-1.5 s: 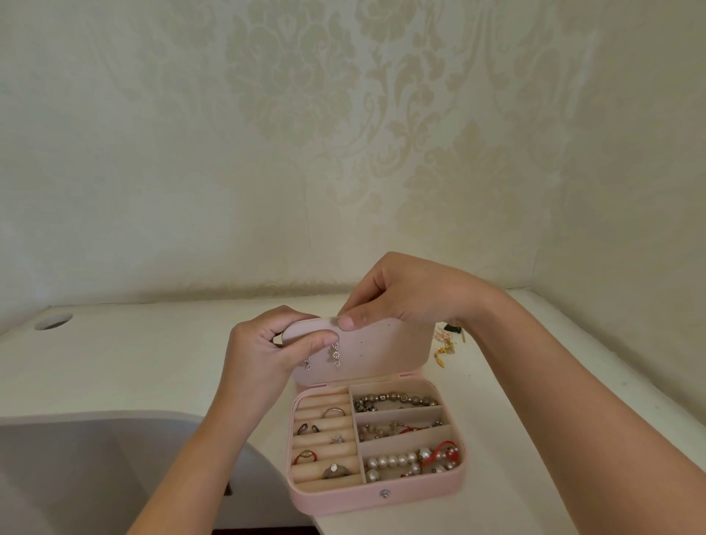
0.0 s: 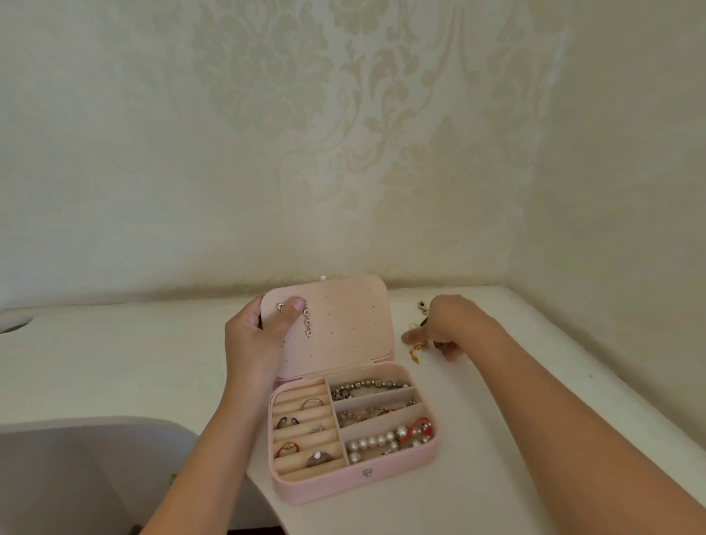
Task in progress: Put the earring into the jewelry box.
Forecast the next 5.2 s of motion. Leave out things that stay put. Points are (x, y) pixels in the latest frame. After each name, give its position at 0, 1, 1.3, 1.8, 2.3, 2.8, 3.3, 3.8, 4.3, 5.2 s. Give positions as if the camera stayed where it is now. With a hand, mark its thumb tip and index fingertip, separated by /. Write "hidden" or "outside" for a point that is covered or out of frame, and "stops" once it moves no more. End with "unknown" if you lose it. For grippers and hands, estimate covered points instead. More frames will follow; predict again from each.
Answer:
pink jewelry box: (342, 397) (346, 380) (348, 378) (349, 377) (351, 378) (350, 378) (350, 378) stops
gold dangle earring: (415, 353) (473, 371) (469, 374) (410, 305) (302, 332) (311, 338) (333, 333) (338, 329) (337, 329) (343, 333)
left hand: (299, 301)/(297, 303) (266, 301)/(293, 318) (267, 317)/(284, 336) (278, 329)/(293, 313) (296, 321)/(295, 308) (287, 324)/(292, 306) (287, 323)/(290, 312) (287, 324)/(288, 316) (310, 333)/(291, 313) (316, 340)/(301, 310)
right hand: (403, 338)/(438, 338) (441, 366)/(444, 357) (441, 374)/(441, 366) (400, 291)/(394, 288) (312, 310)/(311, 308) (310, 312)/(315, 314) (336, 306)/(335, 308) (336, 302)/(341, 305) (334, 307)/(339, 313) (328, 314)/(341, 262)

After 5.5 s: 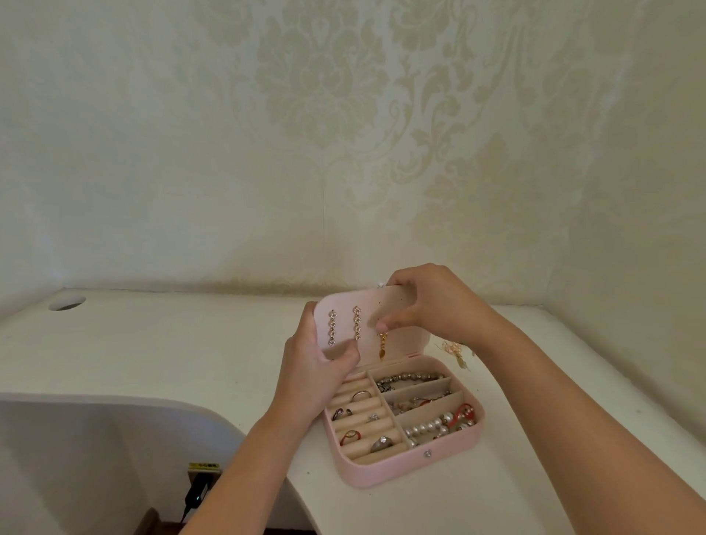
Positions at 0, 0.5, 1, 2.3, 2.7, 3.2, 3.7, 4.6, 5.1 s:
pink jewelry box: (392, 388) (394, 390) (393, 390) (390, 384) (390, 385) (391, 385) (391, 386) (388, 389) (374, 398)
pearl flower tassel earring: (450, 349) (450, 349) (450, 349) (462, 358) (462, 356) (456, 281) (425, 301) (356, 334) hidden
left hand: (357, 346)/(344, 311) (358, 349)/(348, 319) (357, 349)/(348, 317) (348, 335)/(336, 312) (347, 336)/(337, 314) (348, 336)/(340, 315) (348, 337)/(336, 312) (333, 327)/(338, 320) (328, 326)/(335, 325)
right hand: (371, 331)/(383, 308) (380, 341)/(411, 328) (377, 339)/(412, 320) (452, 356)/(452, 354) (453, 348)/(460, 355) (466, 272)/(463, 276) (437, 282)/(430, 281) (357, 300)/(360, 295) (342, 311)/(352, 310)

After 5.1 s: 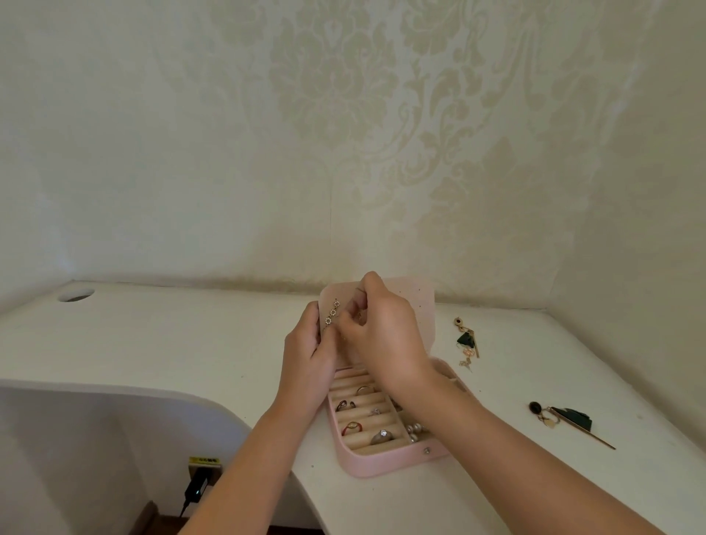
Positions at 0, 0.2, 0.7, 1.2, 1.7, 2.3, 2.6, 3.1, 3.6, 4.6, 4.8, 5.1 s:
pink jewelry box: (377, 395) (376, 397) (374, 397) (378, 394) (395, 384) (395, 383) (392, 381) stops
green and gold geometric earring: (467, 338) (467, 338) (467, 338) (467, 338) (467, 338) (467, 338) (467, 338) (467, 338) (473, 342) (505, 355) stops
green and gold geometric earring: (569, 418) (569, 418) (569, 418) (569, 418) (569, 418) (569, 418) (569, 418) (569, 418) (569, 418) (593, 424) (591, 423) (621, 421)
small stud earring: hidden hidden hidden hidden hidden (445, 285) (478, 353) (476, 374) (488, 386) stops
left hand: (333, 322)/(340, 322) (331, 324)/(341, 329) (332, 327)/(340, 328) (338, 324)/(343, 323) (346, 319)/(351, 311) (341, 314)/(340, 333) stops
right hand: (348, 309)/(358, 307) (348, 313)/(359, 314) (347, 316)/(361, 319) (341, 318)/(362, 321) (419, 245)/(427, 249) (448, 280)/(443, 282) (480, 352)/(480, 347) (468, 375)/(487, 370) (512, 342)/(464, 342) (550, 414)/(531, 397) (548, 418)/(538, 399) (573, 404)/(569, 402)

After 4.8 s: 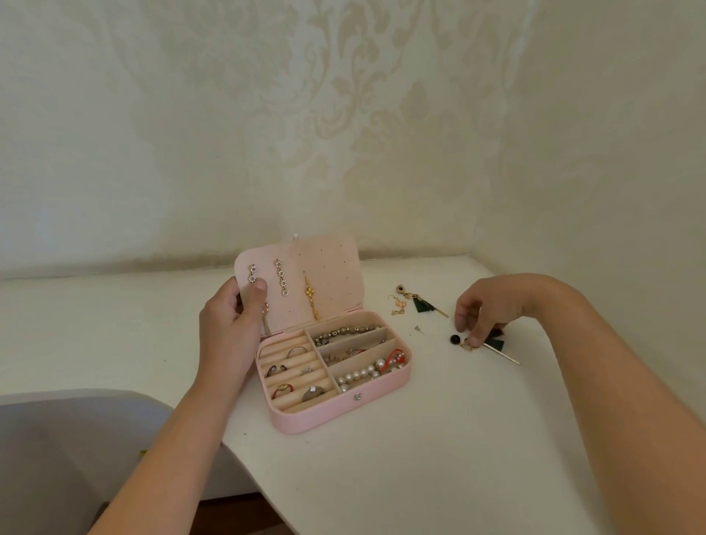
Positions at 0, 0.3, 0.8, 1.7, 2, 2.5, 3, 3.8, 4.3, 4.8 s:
pearl flower tassel earring: (398, 307) (398, 307) (398, 307) (413, 302) (412, 304) (400, 269) (354, 234) (307, 255) (309, 268) (307, 272)
green and gold geometric earring: (485, 344) (512, 338) (493, 326) stops
left hand: (258, 277)/(262, 296) (258, 280)/(265, 298) (255, 279)/(263, 299) (239, 276)/(260, 300) (251, 277)/(267, 296) (256, 280)/(268, 296) (260, 282)/(265, 301) (293, 287)/(266, 283) (283, 284)/(261, 275) (276, 283)/(261, 275)
right hand: (470, 349)/(461, 334) (490, 333)/(487, 332) (415, 304)/(393, 299) (408, 302)/(410, 299) (402, 301)/(406, 302) (399, 260)/(400, 262) (354, 225)/(348, 225) (300, 257)/(305, 241) (295, 265)/(297, 247) (287, 264)/(298, 245)

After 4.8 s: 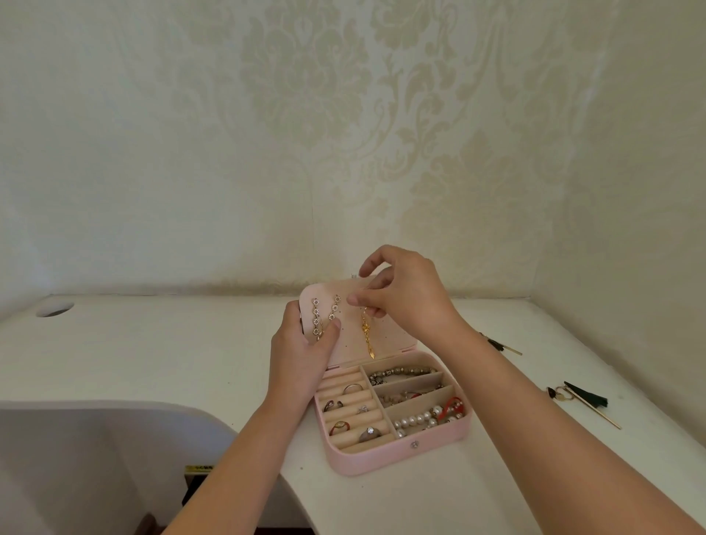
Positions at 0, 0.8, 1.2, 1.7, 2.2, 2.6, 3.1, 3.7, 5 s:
pearl flower tassel earring: (368, 311) (382, 294) (375, 300) (361, 310) (356, 327) (349, 332) (349, 334) (344, 335) (349, 340)
right hand: (349, 301)/(361, 284) (369, 274)/(383, 273) (369, 279)/(376, 283) (349, 291)/(362, 295) (357, 312)/(349, 308) (355, 311)/(356, 305) (350, 315)/(346, 308) (340, 317)/(340, 309) (344, 330)/(354, 274)

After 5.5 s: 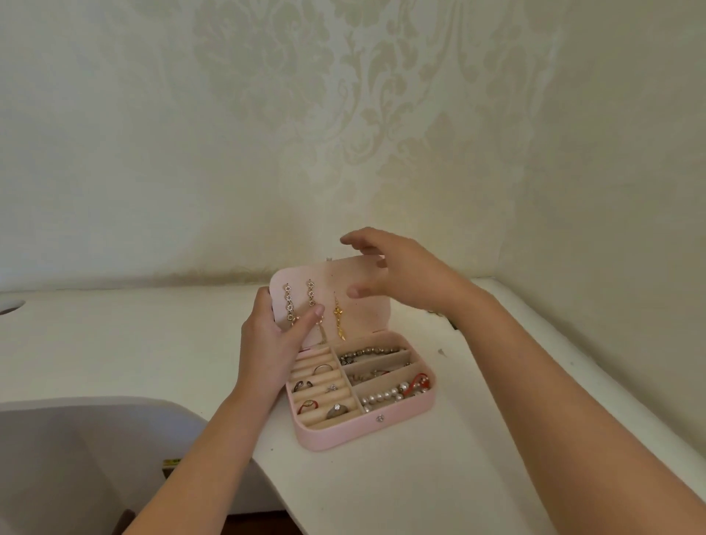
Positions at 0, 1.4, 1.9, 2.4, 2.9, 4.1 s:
small stud earring: (441, 352) (448, 348) (415, 310) (306, 295) (310, 298) (310, 302)
left hand: (320, 306)/(297, 299) (318, 306)/(304, 292) (309, 299)/(277, 265) (315, 305)/(309, 296) (310, 305)/(311, 301) (310, 308)/(313, 307)
right hand: (345, 295)/(339, 240) (460, 347)/(447, 344) (424, 306)/(417, 312) (318, 298)/(310, 294) (317, 305)/(313, 295) (322, 305)/(310, 302)

